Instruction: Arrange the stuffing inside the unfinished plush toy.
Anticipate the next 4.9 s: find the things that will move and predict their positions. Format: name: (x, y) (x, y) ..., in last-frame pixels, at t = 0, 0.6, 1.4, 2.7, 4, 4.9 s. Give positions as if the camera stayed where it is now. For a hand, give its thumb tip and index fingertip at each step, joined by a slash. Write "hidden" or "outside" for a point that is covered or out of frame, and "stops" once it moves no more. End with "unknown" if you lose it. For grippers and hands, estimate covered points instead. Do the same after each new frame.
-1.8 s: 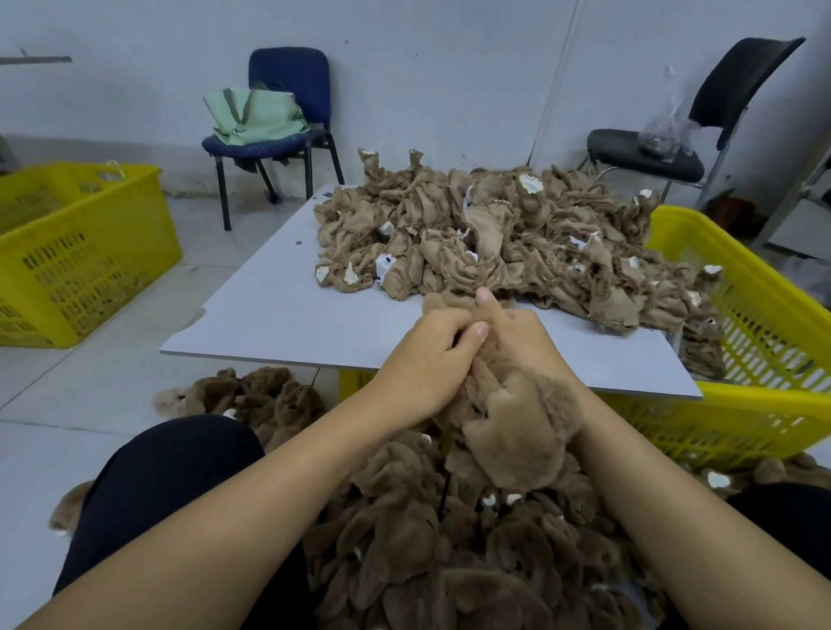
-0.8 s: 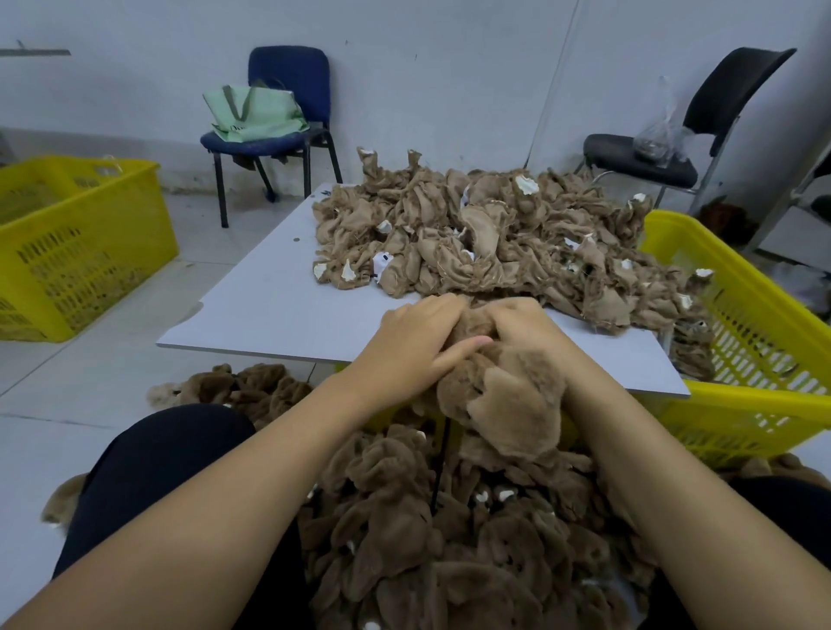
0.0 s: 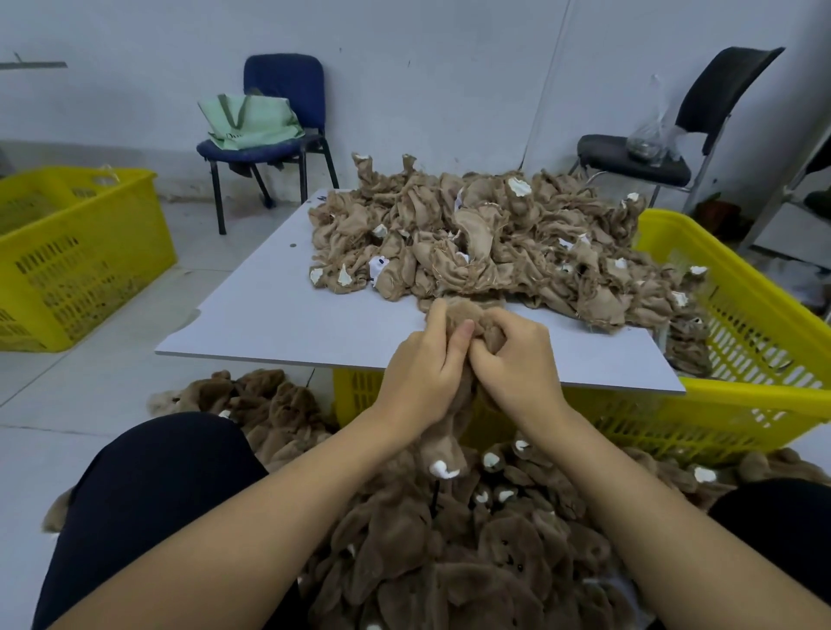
brown plush toy skin: (457, 377) (455, 389) (456, 397) (438, 406) (446, 411) (431, 406)
left hand: (470, 320)/(466, 328) (484, 322)/(454, 329) (487, 321)/(473, 329) (478, 321)/(455, 344) (493, 321)/(477, 334) (473, 313)/(459, 331)
right hand: (476, 335)/(478, 344) (473, 328)/(468, 346) (477, 343)/(457, 349) (457, 364)/(448, 375) (463, 361)/(468, 380) (452, 364)/(463, 380)

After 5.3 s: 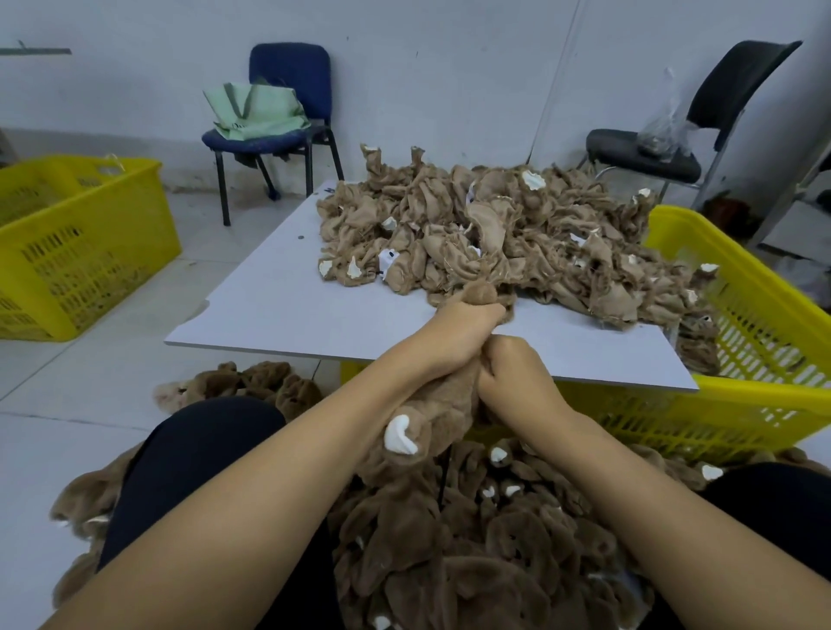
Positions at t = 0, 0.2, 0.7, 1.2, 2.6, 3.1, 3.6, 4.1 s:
brown plush toy skin: (449, 394) (465, 409) (466, 410) (446, 396) (458, 353) (457, 328) (475, 330) (488, 315)
left hand: (502, 310)/(483, 315) (505, 317)/(505, 336) (494, 302)/(470, 346) (491, 302)/(480, 314) (457, 244)/(445, 268) (399, 241)/(428, 261) (475, 283)/(465, 296) (450, 264)/(471, 267)
right hand: (472, 353)/(487, 374) (476, 359)/(482, 378) (474, 360)/(477, 374) (467, 357)/(474, 370) (474, 338)/(483, 317) (467, 302)/(463, 285) (463, 291)/(469, 273) (487, 296)/(482, 284)

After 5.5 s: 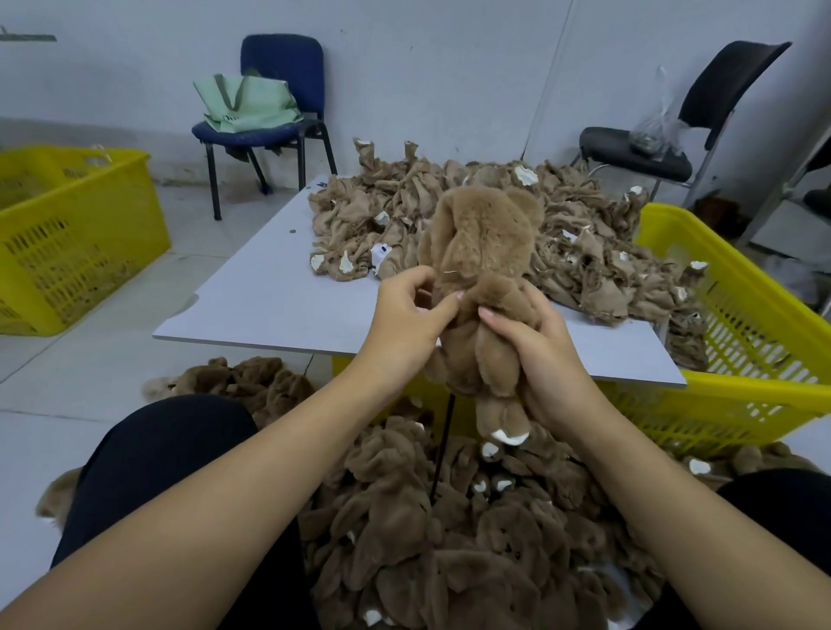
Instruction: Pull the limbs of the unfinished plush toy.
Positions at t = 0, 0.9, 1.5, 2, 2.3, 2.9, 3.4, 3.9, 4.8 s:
brown plush toy skin: (480, 299) (501, 269) (492, 273) (499, 281) (506, 282) (507, 280) (504, 281) (522, 276) (520, 306)
left hand: (460, 291)/(452, 306) (466, 256)/(476, 224) (458, 336)/(473, 257) (447, 293)/(440, 296) (452, 314)/(447, 306) (465, 309)/(457, 296) (452, 292)/(458, 296) (443, 286)/(452, 291) (446, 342)/(444, 349)
right hand: (477, 308)/(473, 288) (474, 294)/(476, 289) (491, 300)/(477, 306) (475, 303)/(480, 302) (486, 323)/(483, 317) (485, 315)/(482, 310) (484, 317)/(481, 314) (480, 310)/(486, 300) (477, 346)/(484, 330)

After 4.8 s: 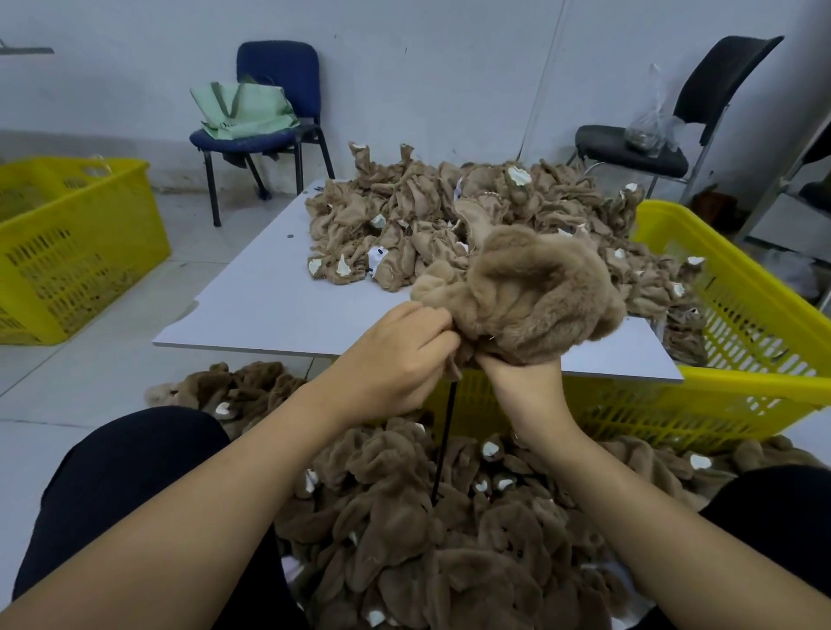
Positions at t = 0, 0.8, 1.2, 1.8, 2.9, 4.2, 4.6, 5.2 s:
brown plush toy skin: (513, 305) (502, 321) (483, 327) (476, 347) (476, 348) (465, 348) stops
left hand: (440, 343)/(438, 349) (473, 312)/(465, 303) (474, 306)/(471, 302) (458, 320)/(465, 308) (458, 338)/(469, 313) (450, 339)/(451, 351) (451, 351)/(451, 354) (466, 337)/(459, 349)
right hand: (472, 346)/(479, 330) (456, 368)/(452, 392) (497, 298)/(500, 311) (497, 339)/(469, 302) (485, 359)/(468, 361) (474, 366)/(461, 372) (471, 375)/(462, 381) (468, 373)/(456, 372)

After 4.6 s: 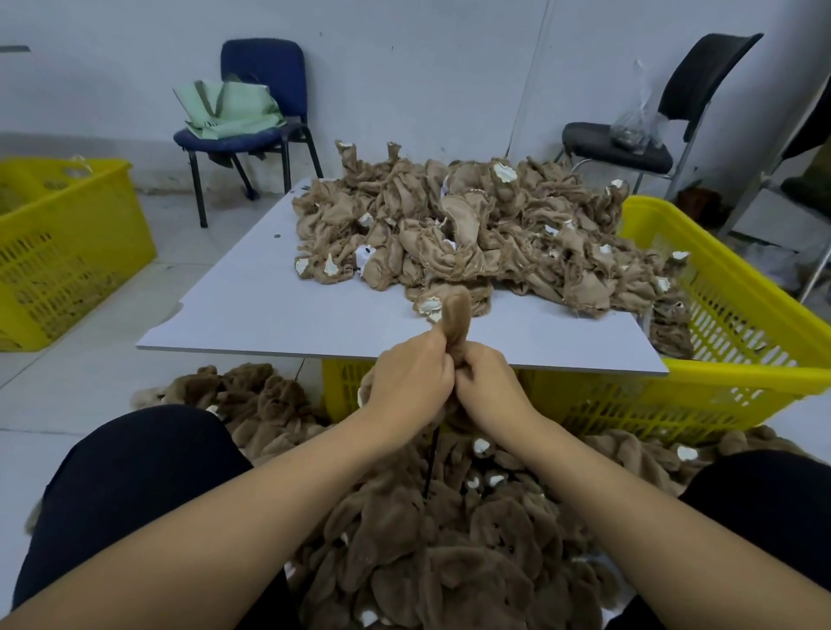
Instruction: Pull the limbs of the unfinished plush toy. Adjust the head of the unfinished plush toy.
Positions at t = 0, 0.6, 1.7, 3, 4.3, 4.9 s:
brown plush toy skin: (454, 348) (456, 348) (432, 365) (436, 374) (397, 438) (397, 438)
inside-out brown plush toy skin: (470, 300) (470, 300) (470, 300) (470, 300) (453, 305) (446, 282)
left hand: (439, 349)/(438, 351) (453, 333)/(445, 346) (408, 400)/(397, 382) (434, 365)/(442, 352) (424, 323)/(436, 298) (458, 294)/(442, 260)
right hand: (459, 372)/(450, 378) (456, 370)/(443, 369) (431, 330)/(430, 334) (412, 327)/(409, 328) (459, 335)/(434, 298) (436, 257)/(440, 236)

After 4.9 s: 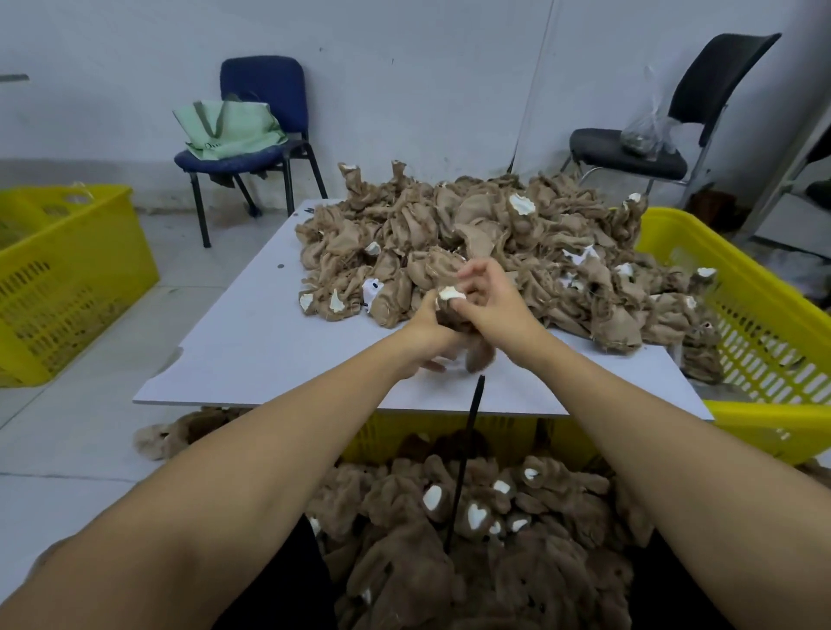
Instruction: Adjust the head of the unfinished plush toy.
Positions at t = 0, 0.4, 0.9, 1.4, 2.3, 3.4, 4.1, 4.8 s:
inside-out brown plush toy skin: (464, 325) (470, 289) (457, 292) (488, 292) (466, 302) (458, 336) (476, 354) (463, 413)
left hand: (478, 340)/(458, 300) (453, 286)/(452, 267) (447, 264)/(457, 263) (488, 286)/(486, 304) (483, 316)/(468, 298) (492, 369)/(481, 330) (507, 379)/(484, 312) (473, 404)/(450, 372)
right hand: (453, 301)/(457, 278) (474, 258)/(485, 235) (468, 295)/(465, 284) (495, 275)/(498, 274) (494, 292)/(478, 303) (452, 344)/(477, 309) (444, 401)/(466, 345) (455, 371)/(450, 346)

